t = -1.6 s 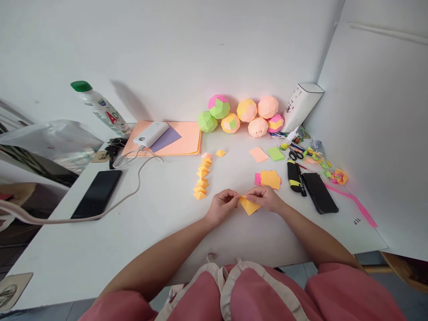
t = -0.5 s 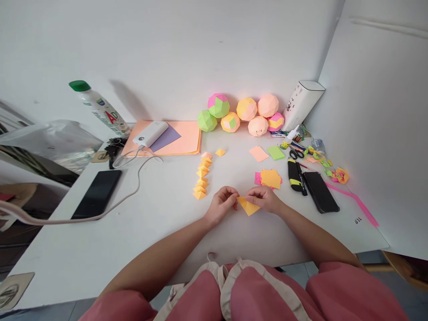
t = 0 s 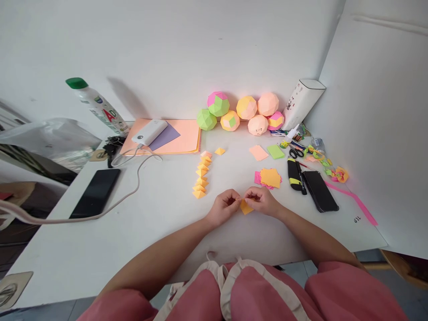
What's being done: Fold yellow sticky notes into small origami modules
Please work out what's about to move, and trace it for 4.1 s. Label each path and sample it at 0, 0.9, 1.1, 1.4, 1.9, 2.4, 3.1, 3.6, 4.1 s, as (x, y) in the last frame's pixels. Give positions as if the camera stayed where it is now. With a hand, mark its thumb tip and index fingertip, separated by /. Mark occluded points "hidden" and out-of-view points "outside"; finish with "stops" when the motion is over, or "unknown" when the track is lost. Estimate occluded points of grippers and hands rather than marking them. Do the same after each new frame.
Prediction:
yellow sticky note: (245, 206) (245, 201) stops
left hand: (243, 200)/(238, 203) (235, 189)/(237, 195) (231, 186)/(233, 193) (238, 191)/(234, 188) (237, 193)/(233, 189) (237, 194)/(234, 187) (240, 200)/(243, 188) (242, 200)/(244, 190) (243, 199)/(246, 200)
right hand: (246, 201)/(246, 202) (247, 196)/(249, 199) (248, 195)/(250, 197) (247, 195)/(247, 197) (249, 189)/(246, 194) (247, 197)/(244, 192) (246, 198)/(245, 197) (246, 195)/(247, 198) (246, 196)/(250, 194)

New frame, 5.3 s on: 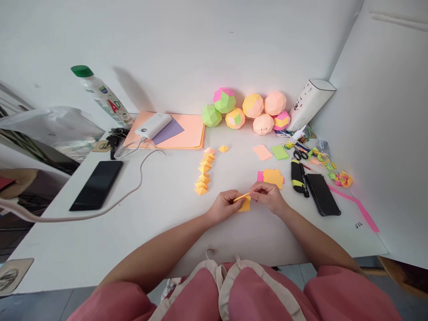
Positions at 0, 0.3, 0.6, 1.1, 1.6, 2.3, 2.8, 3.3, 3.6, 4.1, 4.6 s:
left hand: (245, 200)/(246, 204) (246, 199)/(245, 203) (246, 201)/(244, 205) (245, 197)/(244, 200) (244, 196)/(243, 203) (240, 194)/(236, 199) (246, 200)/(243, 201) (241, 194)/(237, 197) (246, 200)/(243, 203) (242, 194)/(237, 198) (238, 192)/(236, 197)
right hand: (250, 194)/(252, 195) (253, 191)/(252, 196) (248, 199)/(245, 196) (248, 197)/(244, 196) (249, 197)/(244, 198) (247, 199)/(243, 199) (245, 201)/(248, 200) (248, 197)/(247, 198) (246, 200)/(247, 201) (252, 191)/(252, 190) (251, 194)/(251, 198)

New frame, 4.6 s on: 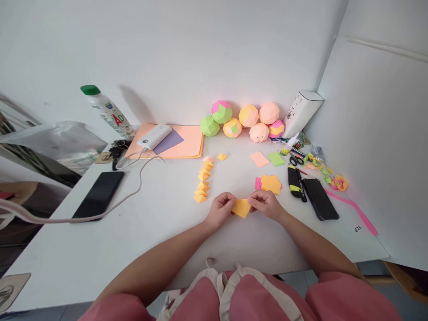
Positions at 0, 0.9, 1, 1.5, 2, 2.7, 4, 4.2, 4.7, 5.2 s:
yellow sticky note: (241, 208) (242, 202) (242, 205) (244, 208) (248, 208) (246, 195) stops
left hand: (237, 199)/(234, 203) (236, 194)/(235, 200) (237, 195)/(235, 199) (245, 208)/(242, 197) (245, 208)/(244, 199) (244, 201)/(244, 204) (244, 202)/(242, 208) (245, 203)/(243, 207) (245, 204)/(242, 210) (243, 200)/(238, 206)

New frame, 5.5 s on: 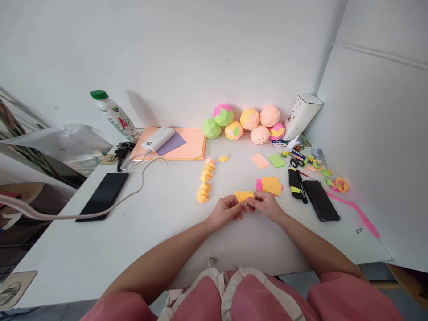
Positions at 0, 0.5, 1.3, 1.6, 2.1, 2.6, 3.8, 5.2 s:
yellow sticky note: (244, 196) (244, 196) (243, 197) (243, 197) (245, 200) (244, 196) (244, 195) (247, 210)
left hand: (245, 202)/(244, 207) (245, 201)/(242, 210) (246, 204)/(242, 210) (245, 203)/(241, 209) (246, 207)/(240, 210) (244, 203)/(238, 207) (241, 197)/(238, 206) (245, 205)/(245, 197)
right hand: (248, 200)/(249, 204) (248, 200)/(250, 207) (247, 200)/(249, 208) (246, 203)/(246, 206) (248, 208)/(248, 207) (252, 204)/(255, 205) (253, 201)/(250, 190) (246, 206)/(253, 210)

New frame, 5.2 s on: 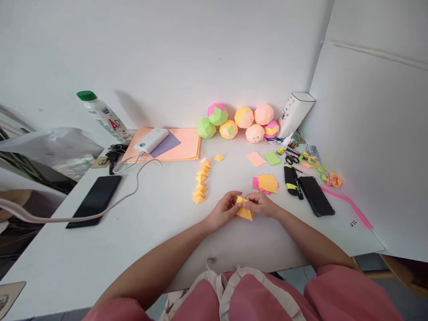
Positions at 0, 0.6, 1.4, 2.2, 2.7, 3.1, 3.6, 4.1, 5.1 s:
left hand: (242, 203)/(242, 195) (242, 205)/(245, 195) (241, 205)/(248, 201) (242, 206)/(247, 210) (242, 205)/(245, 204) (241, 202)/(241, 198) (240, 200)/(239, 199) (240, 200)/(239, 199) (238, 199)/(235, 203)
right hand: (243, 205)/(250, 208) (244, 206)/(243, 205) (244, 203)/(246, 201) (244, 203)/(245, 201) (246, 199)/(247, 202) (243, 202)/(240, 198) (244, 199)/(242, 199) (244, 201)/(239, 199) (244, 202)/(239, 203)

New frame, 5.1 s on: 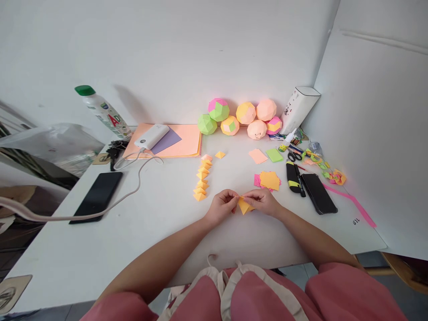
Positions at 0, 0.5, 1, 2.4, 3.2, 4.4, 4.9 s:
left hand: (239, 197)/(237, 200) (236, 194)/(235, 197) (241, 203)/(240, 205) (242, 207)/(239, 208) (237, 203)/(235, 204) (236, 192)/(234, 197) (238, 193)/(237, 190)
right hand: (245, 200)/(241, 200) (245, 198)/(243, 199) (243, 203)/(245, 205) (248, 206)/(248, 207) (249, 204)/(251, 204) (246, 198)/(250, 198) (246, 197)/(246, 195)

